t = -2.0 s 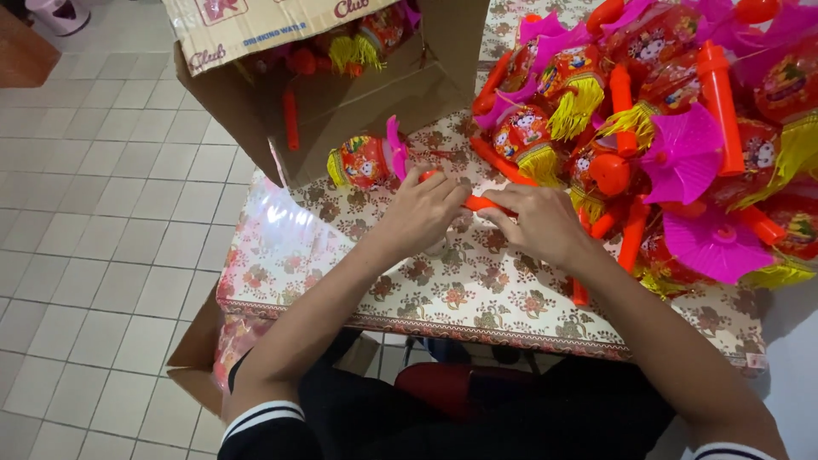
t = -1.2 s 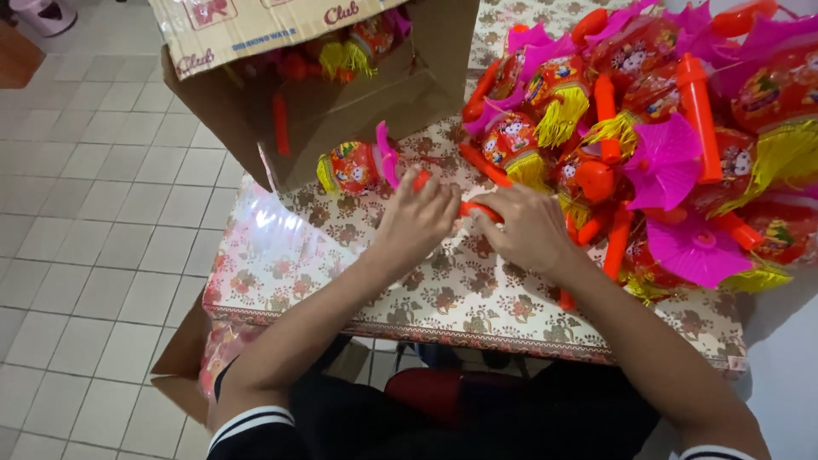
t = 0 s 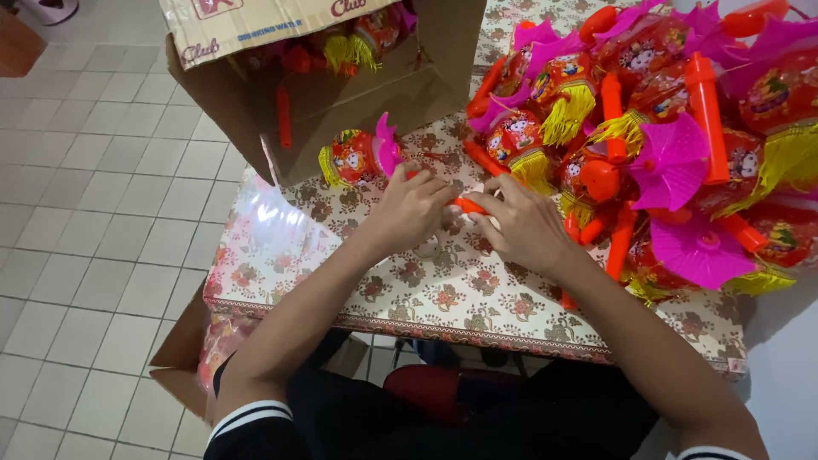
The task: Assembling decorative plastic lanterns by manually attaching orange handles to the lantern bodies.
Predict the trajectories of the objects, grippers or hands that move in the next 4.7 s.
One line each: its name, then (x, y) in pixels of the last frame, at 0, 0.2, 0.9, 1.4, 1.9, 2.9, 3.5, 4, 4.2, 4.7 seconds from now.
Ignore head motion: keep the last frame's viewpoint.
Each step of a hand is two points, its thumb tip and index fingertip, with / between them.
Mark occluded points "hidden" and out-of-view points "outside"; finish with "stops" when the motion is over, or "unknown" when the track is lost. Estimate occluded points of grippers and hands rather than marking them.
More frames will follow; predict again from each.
orange plastic lantern handle: (469, 206) (470, 205) (471, 213) (470, 208) (473, 207) (464, 212) (469, 210) (457, 224) (454, 227) (456, 221)
blue and white battery: hidden hidden hidden hidden hidden hidden (437, 227) (421, 241) (418, 248) (419, 250)
left hand: (461, 211)/(454, 197) (460, 215)/(455, 196) (464, 219)/(453, 204) (457, 205)/(444, 211) (452, 190)/(442, 165) (439, 174)/(430, 152) (435, 172)/(426, 151) (448, 189)/(444, 166) (447, 194)/(444, 173) (445, 196)/(436, 180)
right hand: (476, 215)/(473, 199) (479, 215)/(475, 194) (478, 225)/(474, 204) (475, 218)/(473, 199) (465, 214)/(462, 197) (453, 232)/(457, 228) (449, 226)/(459, 216) (436, 239)/(434, 238) (434, 240)/(434, 245) (425, 247)/(430, 236)

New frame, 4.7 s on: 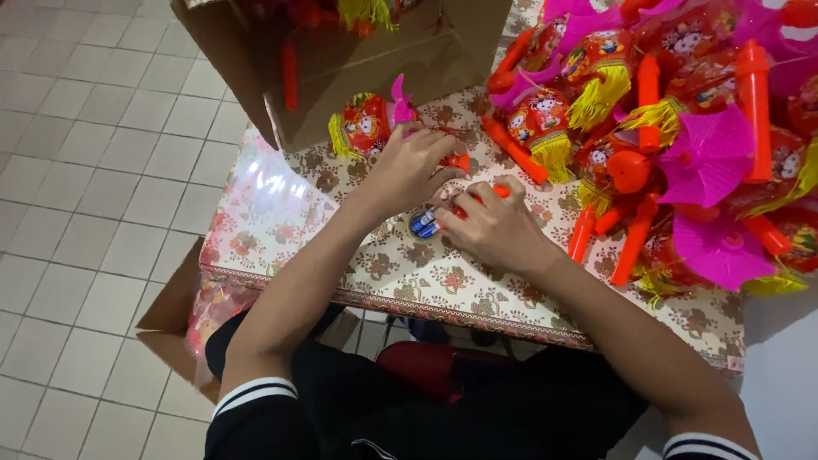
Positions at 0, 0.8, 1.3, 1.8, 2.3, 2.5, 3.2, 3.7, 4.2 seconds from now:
orange plastic lantern handle: (473, 202) (489, 175) (488, 180) (491, 182) (487, 187) (495, 190) (491, 181) (486, 175) (494, 186)
left hand: (463, 175)/(455, 157) (478, 186)/(485, 167) (484, 189)/(489, 170) (480, 186)/(486, 169) (485, 194)/(490, 176) (485, 195)/(491, 177) (480, 190)/(486, 177) (477, 184)/(481, 168) (483, 193)/(484, 181)
right hand: (438, 227)/(444, 216) (491, 181)/(497, 163) (492, 187)/(500, 174) (492, 193)/(498, 174) (491, 200)/(500, 183) (491, 203)/(500, 184) (499, 189)/(495, 180) (499, 184)/(503, 173) (511, 174)/(504, 203)

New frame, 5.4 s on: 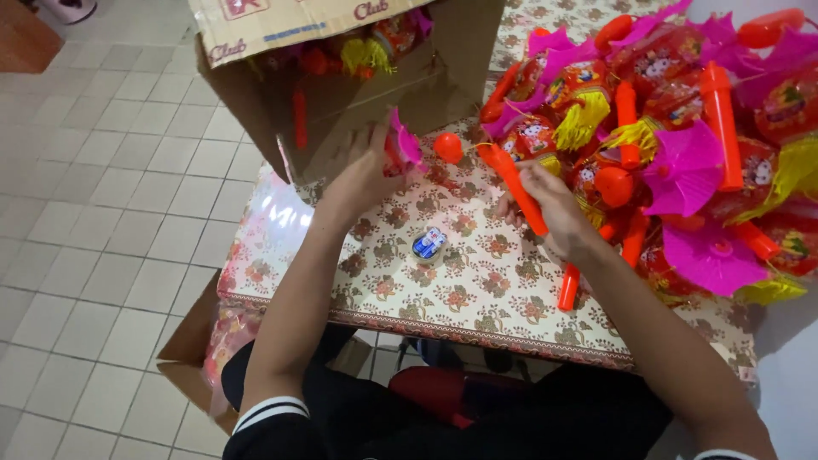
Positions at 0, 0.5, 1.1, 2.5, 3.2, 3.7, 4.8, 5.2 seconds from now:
red lantern with pink roof and yellow tassel: (383, 153) (463, 172) (463, 162) (452, 160) (445, 183) (416, 194) (637, 38) (637, 44)
orange plastic lantern handle: (518, 189) (516, 187) (535, 194) (510, 218) (493, 208) (481, 202) (692, 55) (698, 75)
left hand: (416, 181)/(390, 117) (455, 186)/(450, 151) (463, 188)/(451, 144) (471, 195)/(433, 141) (432, 188)/(424, 142) (396, 169)/(400, 150) (626, 29)/outside (640, 62)/(610, 10)
right hand: (525, 172)/(508, 169) (516, 180)/(530, 160) (504, 189)/(506, 182) (483, 216)/(480, 233) (488, 202)/(510, 154) (475, 215)/(465, 190) (623, 105)/(684, 38) (621, 97)/(679, 58)

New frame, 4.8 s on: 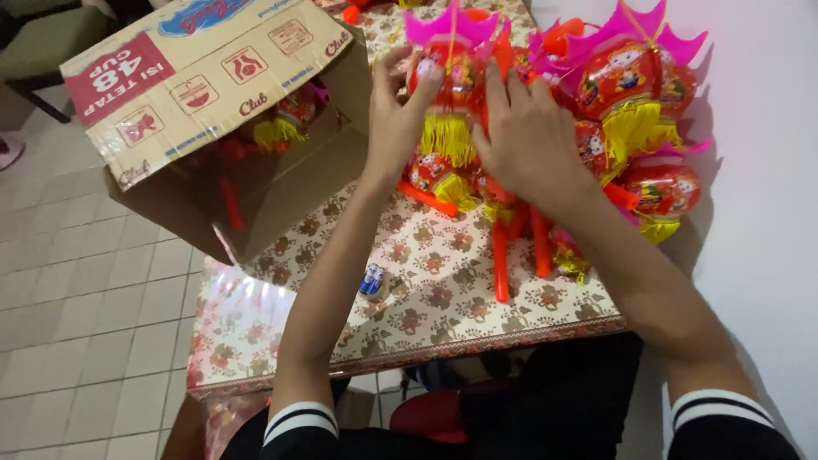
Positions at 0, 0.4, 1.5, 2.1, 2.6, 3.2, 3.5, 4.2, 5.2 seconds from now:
red lantern with pink roof and yellow tassel: (447, 79) (468, 75) (463, 127) (470, 99) (445, 127) (445, 140) stops
orange plastic lantern handle: (498, 77) (508, 89) (534, 124) (540, 127) stops
red lantern with pink roof and yellow tassel: hidden hidden hidden hidden hidden hidden hidden (300, 126) (282, 165)
left hand: (434, 76)/(413, 52) (476, 87)/(443, 53) (484, 166)/(435, 108) (484, 115)/(458, 71) (462, 136)/(437, 94) (398, 186)/(384, 171) (304, 190)/(268, 174) (315, 144)/(303, 143) (263, 145)/(258, 142)
right hand: (467, 125)/(490, 66) (474, 115)/(508, 74) (477, 177)/(484, 152) (539, 170)/(564, 120) (539, 178)/(565, 126) (425, 234)/(437, 206) (343, 244)/(350, 225) (356, 236)/(369, 221) (366, 250)/(378, 224)

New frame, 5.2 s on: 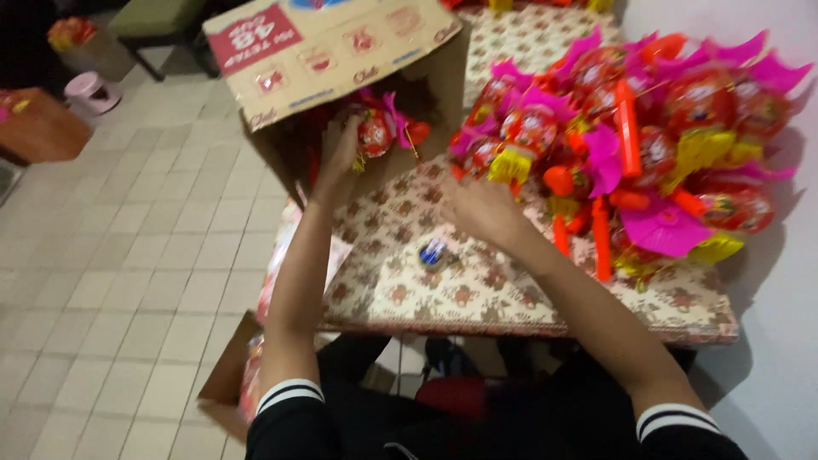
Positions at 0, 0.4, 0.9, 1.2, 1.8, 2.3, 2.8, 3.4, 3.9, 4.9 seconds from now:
red lantern with pink roof and yellow tassel: (374, 130) (363, 176) (319, 198) (352, 207) (357, 192) stops
orange plastic lantern handle: hidden hidden (471, 199) (451, 206) (476, 194) (470, 203) (468, 205) (464, 206) (465, 201) (469, 201)
left hand: (364, 110)/(356, 108) (348, 147)/(365, 152) (295, 177)/(313, 166) (338, 201)/(343, 185) (470, 204)/(467, 187) (464, 213)/(464, 196) (465, 211)/(463, 197) (454, 195)/(441, 215) (461, 202)/(460, 195) (450, 192)/(446, 212)
right hand: (438, 217)/(451, 197) (398, 215)/(410, 171) (468, 220)/(471, 202) (457, 222)/(448, 201) (482, 200)/(486, 189) (462, 220)/(463, 189) (467, 212)/(469, 196) (465, 214)/(468, 200) (468, 206)/(465, 191) (472, 205)/(469, 193)

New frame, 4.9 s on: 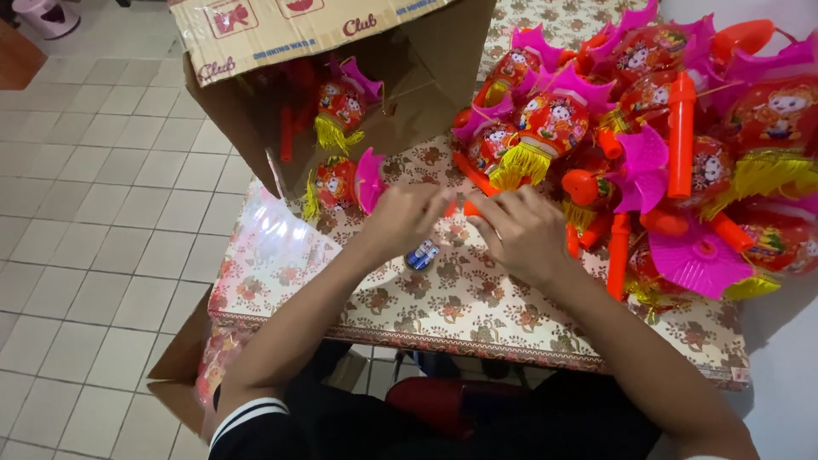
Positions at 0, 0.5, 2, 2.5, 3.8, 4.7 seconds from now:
orange plastic lantern handle: (472, 208) (469, 224) (450, 196) (456, 202) (456, 194) (478, 205)
blue and white battery: (419, 253) (419, 253) (475, 199) (483, 205) hidden hidden
blue and white battery: (426, 257) (426, 257) (471, 212) (503, 206) (527, 173) hidden
left hand: (450, 197)/(442, 219) (473, 229)/(486, 195) (455, 207)/(461, 184) (461, 215)/(468, 191) (447, 214)/(448, 181) (460, 207)/(468, 191)
right hand: (475, 214)/(473, 199) (464, 236)/(477, 215) (488, 208)/(497, 193) (496, 210)/(520, 202) (523, 177)/(523, 172) (472, 214)/(475, 191)

